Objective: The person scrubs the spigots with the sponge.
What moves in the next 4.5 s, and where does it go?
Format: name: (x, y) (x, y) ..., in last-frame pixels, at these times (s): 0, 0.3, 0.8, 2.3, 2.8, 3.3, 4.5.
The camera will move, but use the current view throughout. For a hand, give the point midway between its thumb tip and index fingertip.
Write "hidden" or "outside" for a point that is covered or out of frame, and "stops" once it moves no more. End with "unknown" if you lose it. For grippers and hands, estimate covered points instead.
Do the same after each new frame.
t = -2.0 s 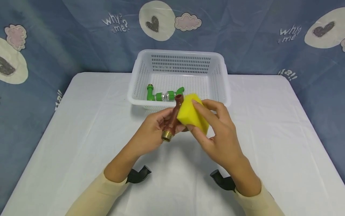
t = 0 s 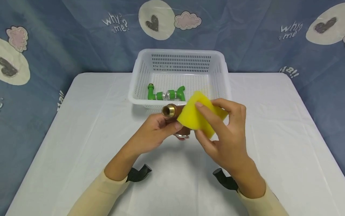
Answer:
brown spigot: (177, 113) (180, 113) (175, 116) (176, 128) (182, 121) (182, 128) (185, 123)
yellow sponge: (198, 114) (205, 109) (201, 114) (200, 123) (212, 110) (203, 116) (208, 114)
left hand: (182, 120) (181, 118) (182, 122) (181, 125) (179, 123) (179, 127) (179, 126)
right hand: (196, 114) (198, 110) (197, 117) (195, 125) (206, 115) (196, 119) (201, 116)

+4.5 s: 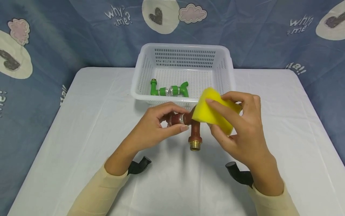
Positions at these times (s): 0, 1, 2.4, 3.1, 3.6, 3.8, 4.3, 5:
brown spigot: (188, 120) (189, 124) (190, 124) (189, 122) (190, 122) (190, 119) (183, 113) (180, 111)
yellow sponge: (213, 110) (212, 114) (221, 108) (224, 105) (219, 108) (222, 105) (206, 114) (203, 117)
left hand: (183, 122) (184, 126) (184, 125) (183, 124) (183, 122) (181, 119) (175, 113) (174, 111)
right hand: (205, 113) (202, 118) (211, 109) (214, 105) (210, 108) (213, 106) (197, 116) (195, 119)

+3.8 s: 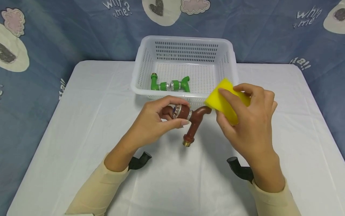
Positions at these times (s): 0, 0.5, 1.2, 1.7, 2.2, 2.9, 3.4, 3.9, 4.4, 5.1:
brown spigot: (191, 115) (184, 108) (181, 106) (183, 107) (183, 105) (181, 105) (181, 104) (182, 104) (182, 104) (178, 103)
yellow sponge: (225, 101) (208, 110) (204, 113) (209, 110) (213, 107) (204, 112) (205, 113) (208, 111) (205, 112) (200, 113)
left hand: (182, 115) (176, 108) (175, 106) (175, 106) (174, 104) stops
right hand: (215, 102) (199, 112) (196, 115) (201, 112) (203, 110) (199, 115) (199, 117) (202, 116) (200, 116) (195, 117)

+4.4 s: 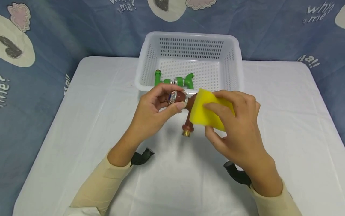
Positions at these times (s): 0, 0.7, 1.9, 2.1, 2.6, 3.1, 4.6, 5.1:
brown spigot: (186, 101) (183, 100) (190, 106) (189, 107) (191, 108) (188, 109) stops
yellow sponge: (210, 109) (205, 111) (226, 99) (218, 102) (227, 100) (211, 109) (211, 110) (209, 109)
left hand: (177, 99) (179, 99) (183, 107) (185, 108) (185, 109) (186, 111) stops
right hand: (204, 114) (200, 115) (219, 101) (212, 104) (217, 101) (204, 113) stops

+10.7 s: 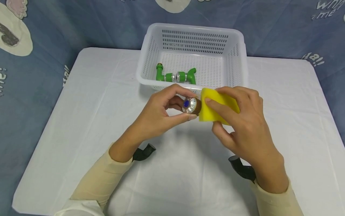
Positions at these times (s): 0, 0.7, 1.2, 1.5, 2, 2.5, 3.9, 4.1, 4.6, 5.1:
yellow sponge: (217, 106) (218, 108) (216, 108) (222, 105) (221, 104) (220, 104) (225, 100) (220, 102) (220, 101) (220, 98)
right hand: (208, 110) (209, 112) (208, 112) (212, 109) (213, 108) (211, 107) (216, 103) (213, 104) (212, 104) (216, 99)

